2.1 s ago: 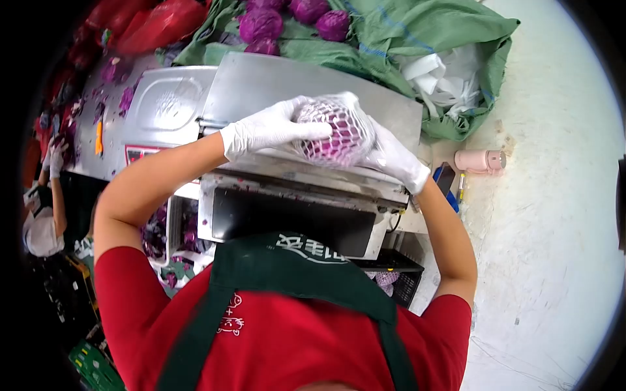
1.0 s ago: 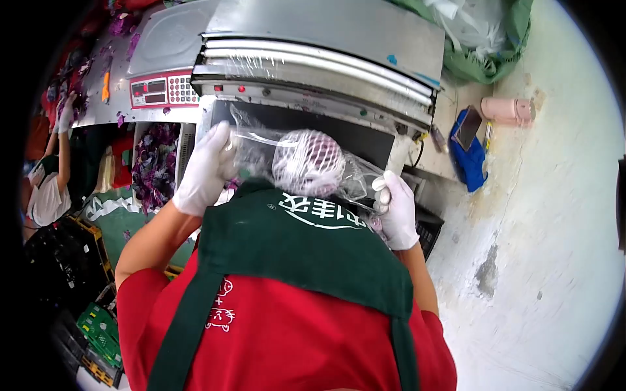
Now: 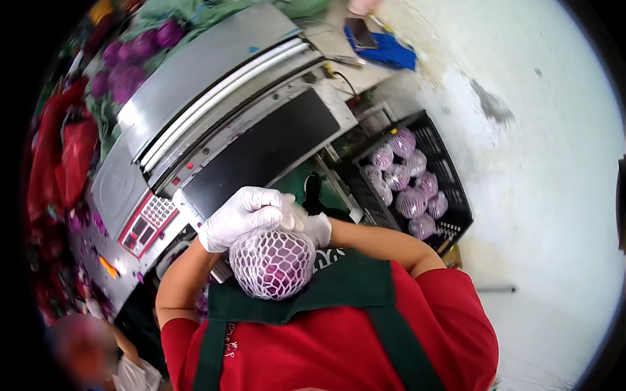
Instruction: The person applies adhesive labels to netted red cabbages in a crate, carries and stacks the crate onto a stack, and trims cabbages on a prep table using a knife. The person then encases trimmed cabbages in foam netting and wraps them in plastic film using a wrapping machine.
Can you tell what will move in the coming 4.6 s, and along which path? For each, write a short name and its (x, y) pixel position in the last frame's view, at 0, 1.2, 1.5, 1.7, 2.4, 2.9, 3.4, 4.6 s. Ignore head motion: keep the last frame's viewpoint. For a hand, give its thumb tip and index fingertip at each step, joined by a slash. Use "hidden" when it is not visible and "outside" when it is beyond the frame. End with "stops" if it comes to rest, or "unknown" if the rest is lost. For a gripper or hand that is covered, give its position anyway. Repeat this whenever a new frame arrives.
red cabbage in white foam net: (272, 262) (400, 228) stops
strip of green and white labels: hidden (394, 304) (394, 304) (401, 305) (412, 291) (404, 265) (324, 200) (374, 211)
green and white adhesive label: hidden hidden hidden hidden hidden (438, 239) (406, 144) (406, 145)
left hand: (281, 215)/(282, 229) (392, 210)/(388, 211) (406, 226)/(402, 224) (398, 245)/(395, 245) (418, 270)/(423, 269) (401, 264)/(397, 264) (326, 199)/(325, 198) (372, 214)/(370, 215)
right hand: (269, 241)/(246, 228) (412, 231)/(416, 229) (412, 288)/(407, 284) (398, 315)/(396, 314) (415, 279)/(415, 276) (451, 234)/(449, 234) (409, 144)/(420, 142) (404, 176)/(412, 176)

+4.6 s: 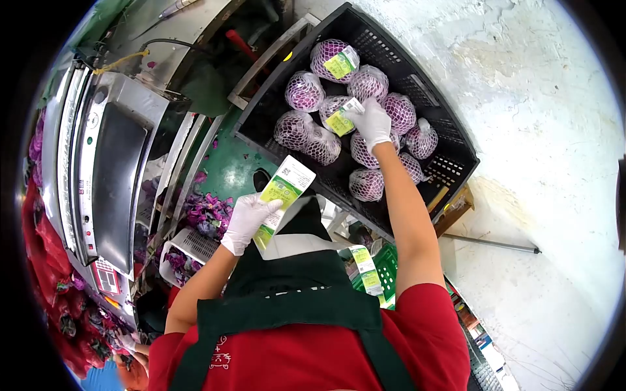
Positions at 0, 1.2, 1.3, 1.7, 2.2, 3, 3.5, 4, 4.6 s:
strip of green and white labels: (282, 197) (270, 199) (265, 199) (261, 201) (274, 228) (319, 188) (360, 185) (275, 164) (333, 196)
green and white adhesive label: hidden hidden hidden (266, 184) (328, 156) (326, 150) stops
green and white adhesive label: hidden hidden hidden hidden hidden hidden (367, 128) (370, 88) (374, 89)
left hand: (279, 203)/(281, 201) (265, 200)/(267, 196) (259, 200)/(262, 197) (260, 196)/(262, 190) (280, 234)/(283, 233) (314, 179)/(296, 132) (358, 210)/(360, 202) (278, 175)/(278, 170) (330, 186)/(329, 185)
right hand: (345, 113)/(361, 109) (306, 85)/(322, 81) (301, 90)/(327, 78) (273, 174)/(281, 174) (337, 148)/(345, 145) (322, 180)/(325, 178) (381, 111)/(380, 111) (368, 96)/(380, 79) (353, 182)/(351, 182)

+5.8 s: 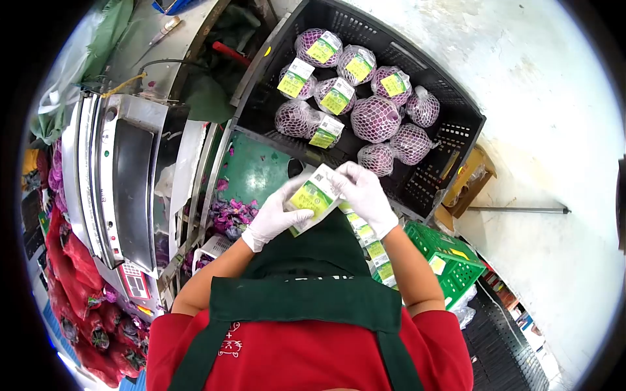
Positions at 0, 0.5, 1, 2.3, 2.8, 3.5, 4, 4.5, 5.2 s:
strip of green and white labels: (315, 200) (320, 205) (312, 196) (324, 197) (324, 204) (337, 208) (334, 199) (324, 206) (309, 204)
green and white adhesive label: (317, 193) (326, 200) (381, 118) stops
green and white adhesive label: hidden hidden hidden hidden (352, 194) (358, 205) (415, 146) stops
green and white adhesive label: hidden hidden hidden hidden hidden hidden hidden (350, 204) (376, 167)
left hand: (310, 198)/(314, 187) (328, 194)/(318, 200) (333, 192)/(331, 188) (358, 191)/(355, 187) (366, 191)/(361, 188) (370, 203)/(364, 192) (360, 204)/(357, 198) (350, 191)/(343, 185) (322, 210)/(321, 207)
right hand: (332, 178)/(334, 180) (344, 185)/(345, 186) (386, 111)/(402, 104) (429, 110)/(447, 109) (381, 188)/(379, 185) (385, 197)/(382, 197) (416, 144)/(442, 131) (368, 196)/(369, 198) (374, 166)/(389, 153)

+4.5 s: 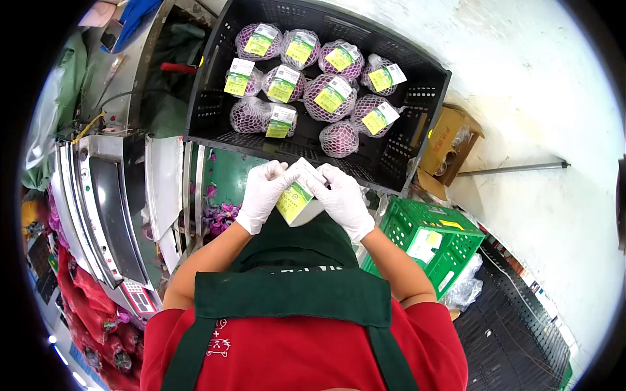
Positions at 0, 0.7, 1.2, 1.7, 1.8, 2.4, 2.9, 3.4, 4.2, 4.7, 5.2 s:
strip of green and white labels: (298, 195) (284, 196) (319, 204) (327, 212) (343, 215) (385, 236) (374, 253) stops
green and white adhesive label: (297, 191) (336, 146) (341, 141) stops
left hand: (296, 177)/(289, 172) (274, 201)/(277, 198) (302, 220)/(306, 190) (367, 211)/(370, 208) (383, 217)/(382, 217) (414, 238)/(411, 220) (258, 76)/(257, 57) (266, 54)/(266, 37) (293, 97)/(308, 75) (281, 134)/(300, 124) (285, 134)/(302, 127)
right hand: (311, 179)/(315, 180) (334, 145)/(346, 129) (320, 201)/(316, 189) (330, 234)/(325, 231) (348, 245)/(344, 239) (409, 271)/(409, 263) (334, 100)/(342, 83) (328, 78)/(335, 62) (381, 73)/(396, 62) (368, 109)/(384, 93) (329, 151)/(324, 132)

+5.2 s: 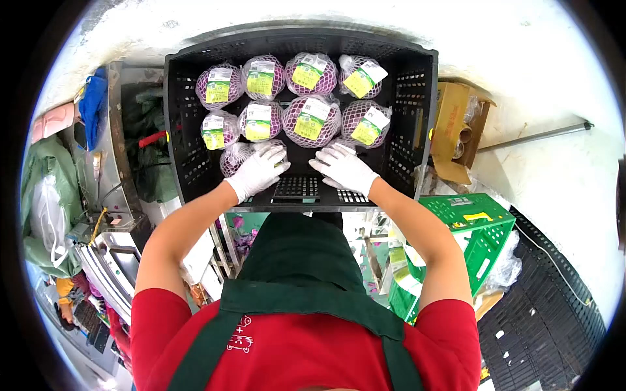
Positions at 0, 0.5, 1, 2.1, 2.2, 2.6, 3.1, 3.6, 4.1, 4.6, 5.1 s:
red cabbage in white foam net: (340, 152) (340, 152) (340, 152) (347, 185) (355, 216) (281, 302) outside (280, 390) (297, 388) (326, 383) (344, 383)
black plastic crate: (300, 119) (300, 119) (300, 119) (324, 138) (341, 166) (306, 289) outside outside outside outside outside
green and white adhesive label: (218, 85) (218, 85) (218, 85) (220, 92) (220, 98) (191, 215) outside outside outside outside outside
green and white adhesive label: (258, 122) (258, 122) hidden (258, 136) (259, 154) (222, 265) outside outside outside outside outside
green and white adhesive label: (213, 133) (213, 133) (213, 133) (206, 144) (201, 160) (162, 247) outside outside outside outside outside
green and white adhesive label: (269, 162) (269, 162) (269, 162) (267, 182) (266, 209) (213, 297) outside outside outside outside outside
green and white adhesive label: (260, 78) (260, 78) (260, 78) (270, 88) (280, 98) (263, 259) outside outside outside outside outside
green and white adhesive label: (308, 72) (308, 72) (308, 72) (327, 83) (352, 101) (336, 289) outside outside outside outside outside
green and white adhesive label: (311, 119) (311, 119) (311, 119) (322, 135) (335, 161) (281, 299) outside outside outside outside outside
green and white adhesive label: (365, 78) (365, 78) (365, 78) (392, 97) (426, 125) (384, 309) outside outside outside outside outside
green and white adhesive label: (370, 126) (370, 126) (370, 126) (395, 152) (420, 190) (331, 346) outside outside outside outside outside
green and white adhesive label: (336, 164) (336, 164) (336, 164) (346, 186) (353, 218) (276, 317) outside outside outside (326, 389) (345, 388)
left hand: (276, 176)/(290, 163) (321, 129)/(317, 95) (291, 102)/(280, 76) (165, 123)/(170, 132) (151, 126)/(158, 138) (108, 147)/(123, 162) outside outside outside outside outside
right hand: (326, 179)/(314, 162) (349, 98)/(359, 68) (356, 97)/(361, 68) (456, 142)/(441, 152) (484, 186)/(469, 192) (358, 385)/(364, 367) outside outside outside outside outside

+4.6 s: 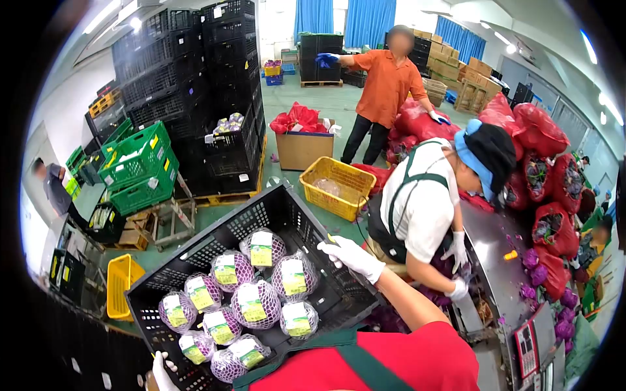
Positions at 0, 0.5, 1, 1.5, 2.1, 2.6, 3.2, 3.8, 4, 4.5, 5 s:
red cabbage in white foam net: (299, 319) (284, 239) (266, 183) (270, 139) (254, 121) (242, 112) (235, 113) (238, 115) (240, 114) (241, 115) hidden
black plastic crate: (254, 293) (248, 213) (236, 162) (244, 129) (230, 119) (223, 115) (213, 125) (218, 126) (219, 126) (217, 133) (207, 137)
green and white adhesive label: (174, 312) (183, 200) (192, 145) (211, 117) (201, 112) (200, 110) (192, 124) (193, 133) (195, 129) (195, 134) hidden
green and white adhesive label: (218, 327) (214, 229) (213, 166) (229, 129) (219, 120) (216, 115) (212, 123) (214, 129) (216, 126) (218, 128) hidden
green and white adhesive label: (192, 350) (187, 232) (188, 168) (210, 133) (205, 124) (209, 114) (205, 129) (207, 138) (210, 134) (212, 140) hidden
green and white adhesive label: (247, 353) (233, 249) (220, 185) (236, 144) (229, 127) (228, 114) (226, 122) (230, 128) (231, 125) (234, 128) hidden
green and white adhesive label: (200, 293) (205, 198) (211, 145) (227, 116) (212, 112) (206, 111) (200, 121) (200, 127) (202, 125) (202, 127) hidden
green and white adhesive label: (225, 270) (229, 189) (234, 140) (243, 112) (224, 107) (211, 109) (204, 116) (206, 120) (209, 117) (208, 117) hidden
green and white adhesive label: (250, 304) (245, 221) (242, 165) (251, 129) (235, 118) (224, 115) (219, 119) (222, 121) (224, 119) (223, 116) hidden
green and white adhesive label: (261, 249) (260, 177) (258, 133) (262, 104) (238, 99) (220, 101) (211, 106) (212, 109) (215, 103) (213, 107) hidden
green and white adhesive label: (293, 278) (283, 199) (273, 152) (274, 116) (251, 104) (234, 100) (224, 104) (226, 106) (229, 103) (228, 105) hidden
green and white adhesive label: (296, 321) (282, 240) (266, 183) (271, 139) (254, 121) (242, 112) (236, 112) (239, 114) (242, 111) (242, 111) hidden
left hand: (160, 353)/(165, 356) (151, 261)/(159, 264) (164, 186)/(168, 191) (190, 146)/(192, 151) (186, 143)/(189, 146) (189, 134)/(194, 137) (186, 141)/(192, 145) (189, 156)/(195, 158) (191, 154)/(197, 155) (202, 160)/(209, 163) (204, 158)/(212, 160)
right hand: (321, 247)/(327, 252) (307, 169)/(311, 177) (298, 134)/(297, 136) (294, 103)/(292, 106) (265, 91)/(263, 93) (241, 93)/(239, 95) (230, 98)/(223, 98) (227, 95)/(218, 96) (227, 93)/(219, 93) (217, 99)/(210, 99) (196, 143)/(199, 139)

